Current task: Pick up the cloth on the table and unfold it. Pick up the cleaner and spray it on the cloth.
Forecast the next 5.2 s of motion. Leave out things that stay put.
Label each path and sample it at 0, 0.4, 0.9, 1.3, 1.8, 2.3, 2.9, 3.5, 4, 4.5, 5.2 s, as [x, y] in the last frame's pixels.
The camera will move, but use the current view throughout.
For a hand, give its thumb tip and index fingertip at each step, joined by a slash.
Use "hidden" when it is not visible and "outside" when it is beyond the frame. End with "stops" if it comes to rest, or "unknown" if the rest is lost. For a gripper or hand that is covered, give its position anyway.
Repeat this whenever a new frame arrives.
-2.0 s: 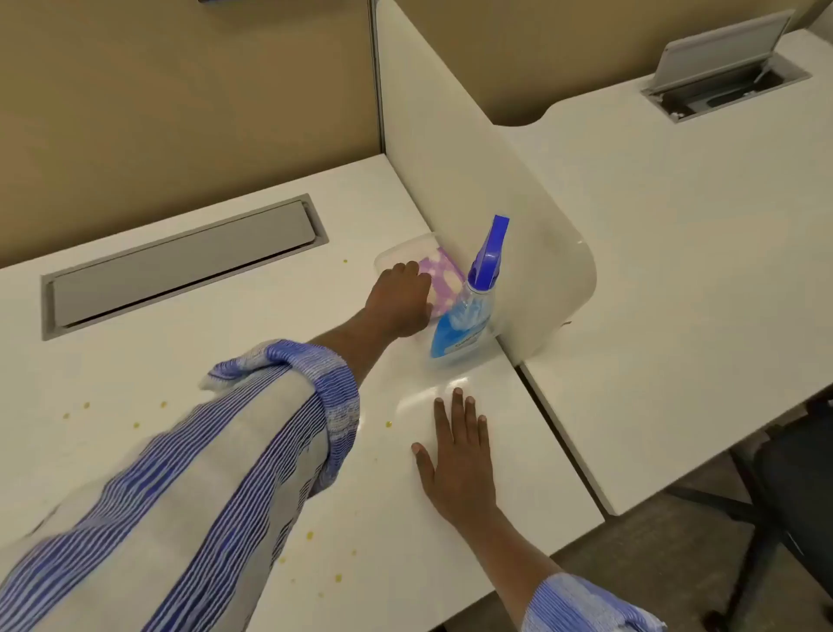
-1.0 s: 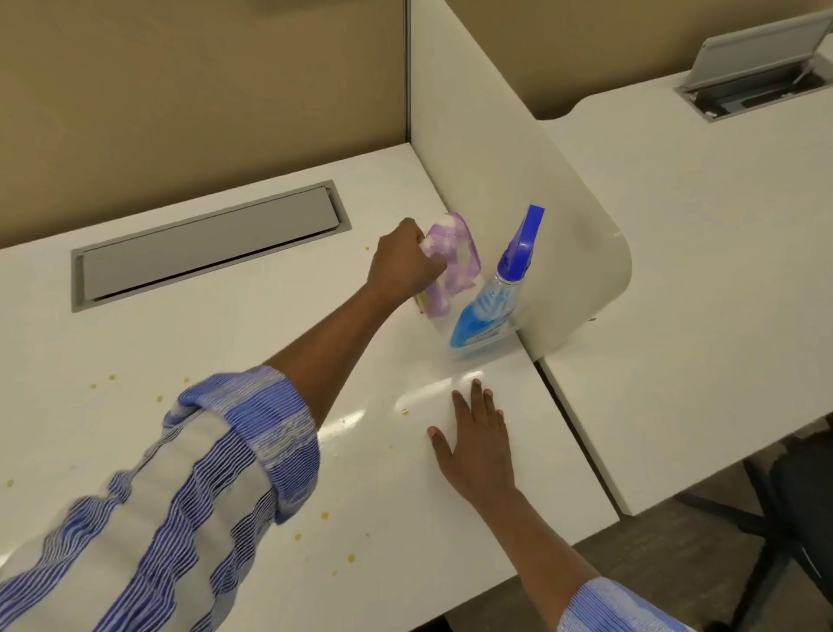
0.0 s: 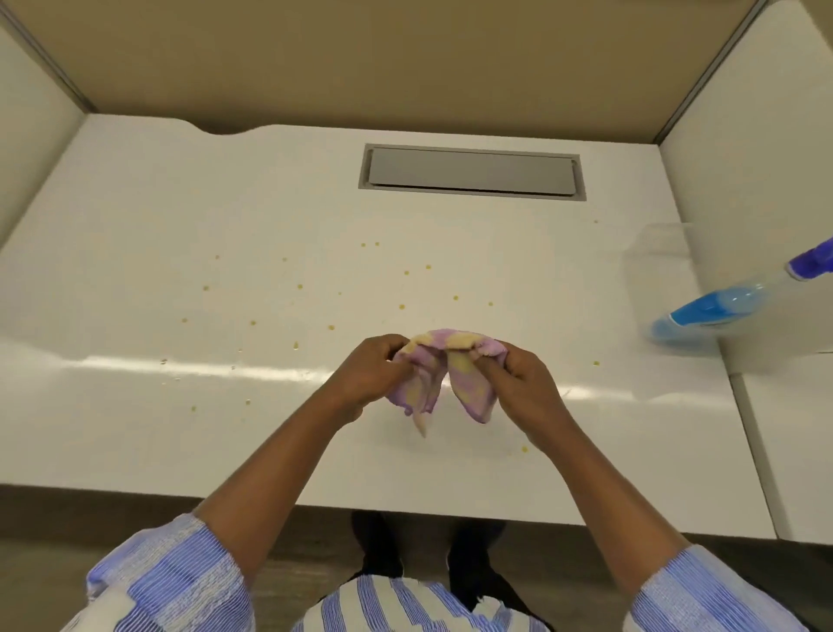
purple and yellow patterned cloth: [449, 362] [419, 368] [443, 338] [495, 314] [531, 298] [536, 288] [494, 263] [430, 248] [414, 249] [423, 267] [411, 268]
blue cleaner spray bottle: [735, 301] [735, 301] [735, 301] [735, 301] [735, 301] [747, 295] [770, 222] [489, 355] [489, 355] [497, 343] [499, 391]
left hand: [413, 368]/[419, 368] [371, 354]/[367, 362] [358, 284]/[447, 287] [438, 253]/[541, 261] [486, 233]/[564, 252] [495, 221]/[566, 242] [447, 193]/[527, 217] [414, 182]/[472, 209] [402, 189]/[464, 208] [427, 214]/[454, 227] [372, 215]/[436, 217]
right hand: [477, 352]/[462, 356] [459, 334]/[438, 338] [479, 339]/[465, 334] [533, 338]/[510, 333] [669, 320]/[661, 329] [758, 247]/[830, 257] [822, 153]/outside [463, 246]/[473, 266] [426, 244]/[442, 252] [435, 215]/[457, 229] [455, 283]/[463, 299]

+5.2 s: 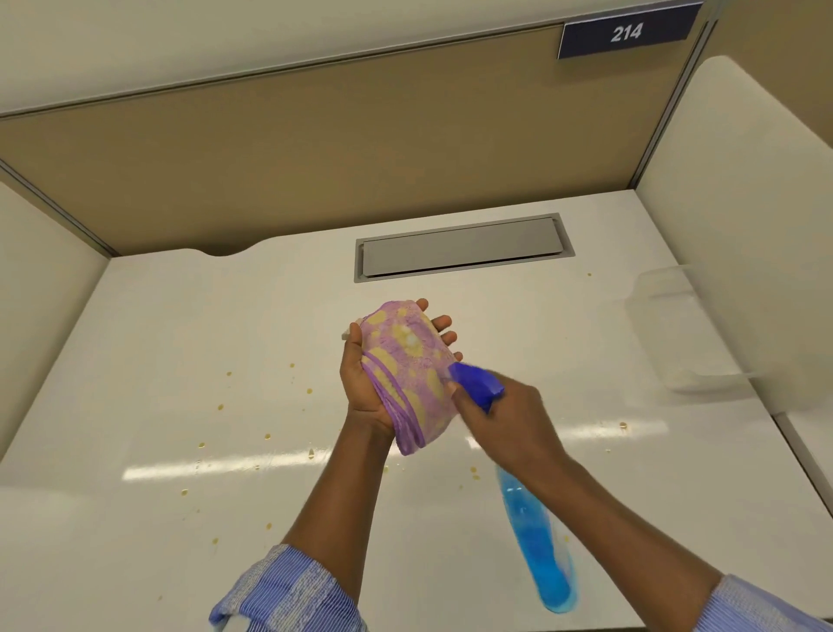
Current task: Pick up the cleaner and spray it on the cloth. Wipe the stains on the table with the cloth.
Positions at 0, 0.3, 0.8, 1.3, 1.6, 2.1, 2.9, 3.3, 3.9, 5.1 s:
purple and yellow patterned cloth: [409, 370] [408, 373] [409, 374] [441, 374] [463, 390] [508, 431] [460, 476] [457, 554] [553, 572] [532, 511]
blue cleaner spray bottle: [519, 493] [521, 498] [544, 506] [611, 473] [729, 448] [794, 397] stops
left hand: [363, 327]/[425, 315] [361, 331]/[418, 314] [352, 337]/[407, 313] [385, 331]/[442, 312] [411, 341]/[469, 330] [462, 364]/[523, 365] [433, 398]/[497, 426] [467, 445]/[503, 476] [524, 600]/[508, 576] outside/[447, 587]
right hand: [452, 385]/[463, 399] [449, 408]/[468, 424] [480, 409]/[499, 431] [603, 387]/[600, 399] [778, 364]/[764, 377] outside [732, 405]/[789, 409] [486, 477]/[470, 468] [572, 545]/[572, 525] [493, 520]/[503, 470]

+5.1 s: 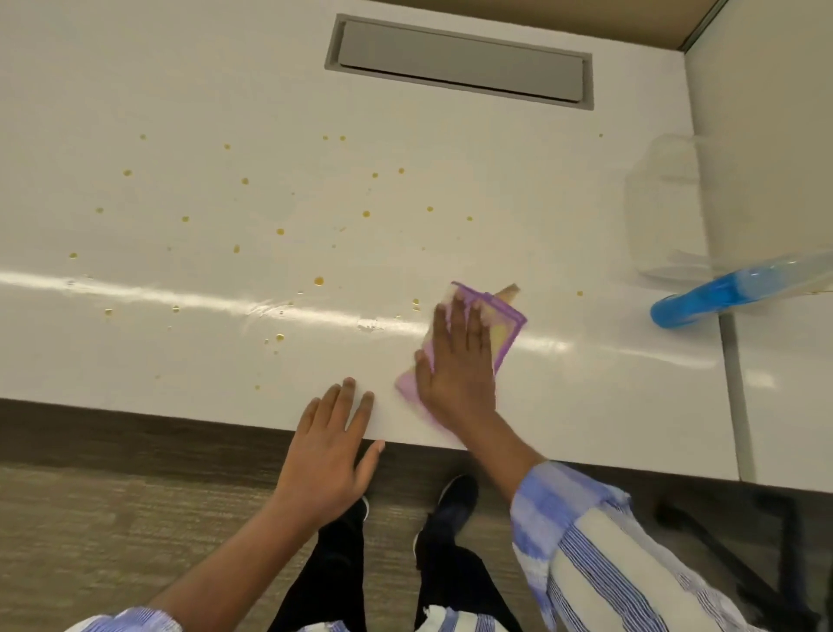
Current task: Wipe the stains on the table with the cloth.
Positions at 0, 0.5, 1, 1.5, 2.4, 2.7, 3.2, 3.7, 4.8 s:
purple and yellow patterned cloth: [466, 349] [533, 290] [556, 305] [547, 361] [537, 274] [586, 258] [568, 228] [593, 165] [496, 244]
left hand: [377, 444]/[362, 400] [378, 439]/[364, 399] [408, 418]/[380, 391] [422, 418]/[411, 379] [483, 366]/[466, 322] [483, 367]/[469, 321] [483, 362]/[469, 323] stops
right hand: [425, 350]/[448, 308] [497, 279]/[526, 253] [514, 289]/[559, 257] [520, 357]/[526, 316] [510, 272]/[512, 233] [561, 251]/[563, 218] [547, 223]/[549, 192] [574, 150]/[595, 129] [472, 249]/[460, 213]

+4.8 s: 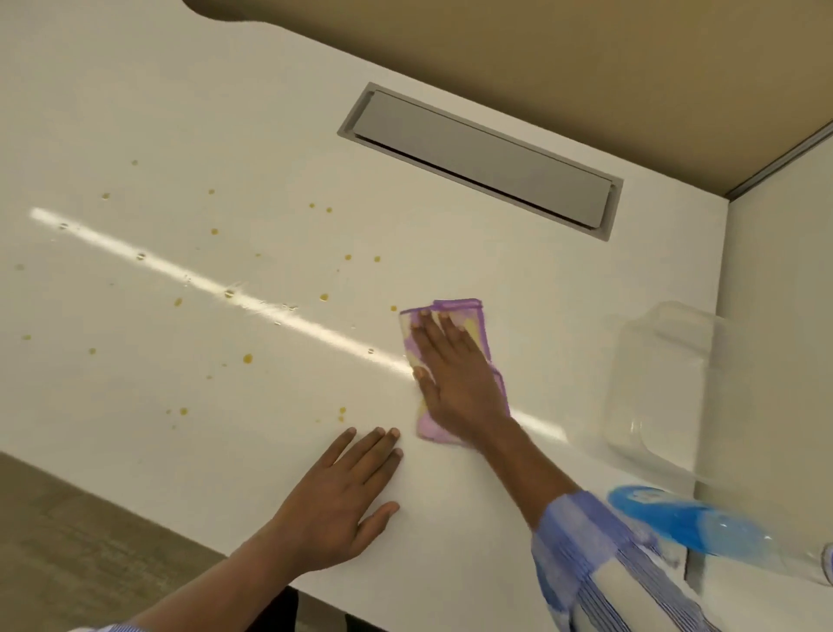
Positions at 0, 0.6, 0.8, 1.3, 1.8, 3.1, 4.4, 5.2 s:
purple and yellow patterned cloth: [450, 369] [380, 419] [428, 362] [399, 394] [353, 471] [327, 337] [454, 262] [395, 400]
left hand: [390, 499]/[394, 451] [338, 531]/[330, 471] [290, 529]/[274, 470] [286, 527]/[271, 471] [283, 526]/[272, 474] [287, 522]/[273, 469] [283, 521]/[275, 470] [274, 530]/[269, 474]
right hand: [422, 366]/[421, 323] [351, 427]/[339, 383] [398, 360]/[392, 322] [377, 401]/[354, 371] [322, 491]/[296, 451] [296, 347]/[285, 315] [423, 252]/[436, 226] [363, 397]/[378, 354]

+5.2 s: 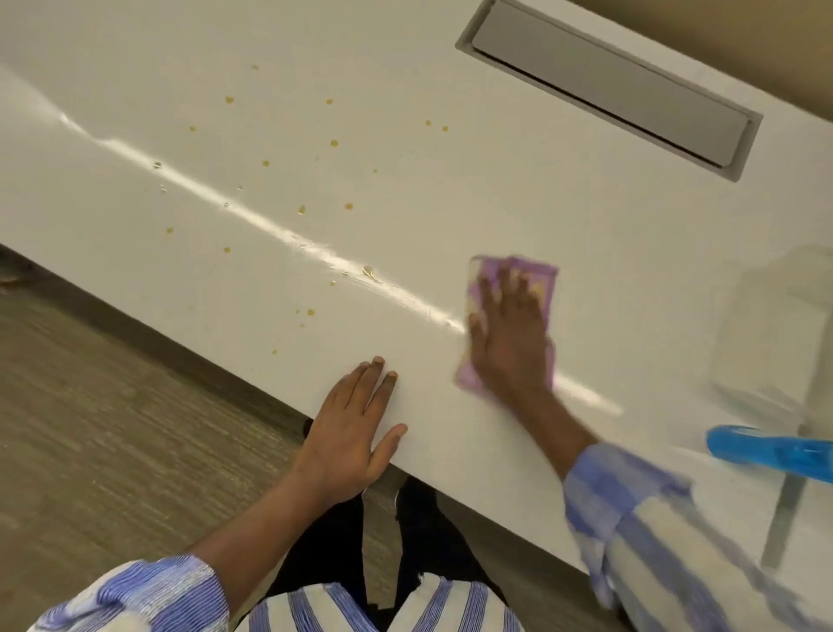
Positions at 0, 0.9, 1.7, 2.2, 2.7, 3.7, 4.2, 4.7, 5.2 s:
purple and yellow patterned cloth: [509, 322] [307, 375] [354, 300] [282, 330] [300, 263] [401, 236] [351, 290] [411, 224] [485, 136]
left hand: [399, 422]/[388, 376] [246, 404]/[224, 354] [253, 414]/[222, 359] [250, 409]/[227, 358] [245, 408]/[228, 358] [278, 369]/[240, 351] [281, 370]/[244, 353] [285, 364]/[253, 324] [286, 364]/[257, 326]
right hand: [480, 315]/[492, 277] [274, 397]/[252, 361] [336, 312]/[316, 282] [256, 346]/[239, 310] [268, 259]/[278, 223] [380, 241]/[368, 213] [326, 307]/[306, 271] [383, 234]/[378, 201] [460, 127]/[473, 103]

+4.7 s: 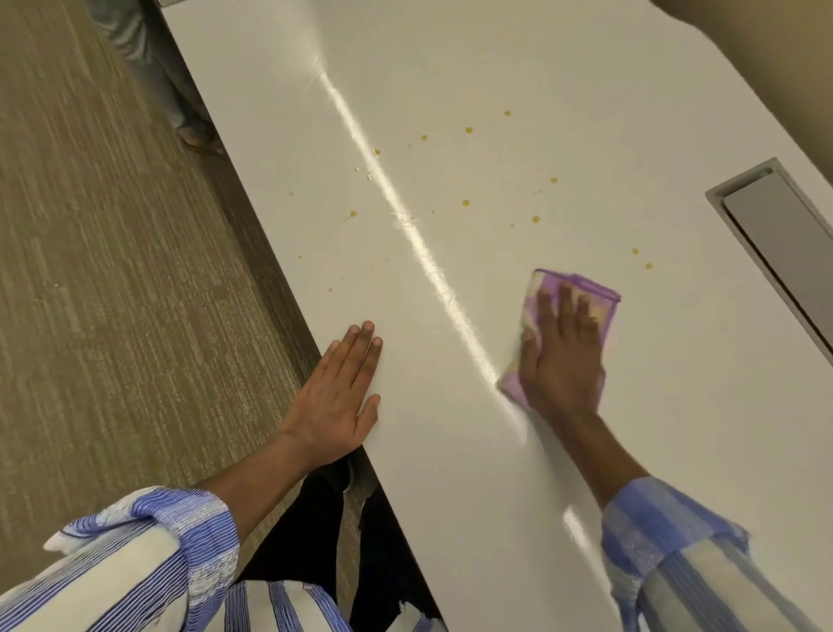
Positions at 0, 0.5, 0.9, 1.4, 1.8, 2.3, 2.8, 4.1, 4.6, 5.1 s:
purple and yellow patterned cloth: [564, 339] [685, 298] [487, 315] [500, 259] [618, 208] [507, 263] [421, 335] [342, 252] [328, 220] [294, 108]
left hand: [375, 391]/[371, 339] [375, 391]/[371, 340] [374, 393]/[372, 341] [376, 394]/[373, 341] [376, 394]/[373, 341] [377, 392]/[373, 339] [315, 288]/[314, 253] [262, 214]/[249, 175] stops
right hand: [532, 332]/[544, 296] [666, 277]/[692, 259] [471, 327]/[449, 297] [474, 253]/[473, 224] [598, 191]/[620, 169] [485, 263]/[474, 239] [390, 345]/[378, 305] [315, 259]/[310, 224] [298, 223]/[299, 184] [265, 107]/[261, 76]

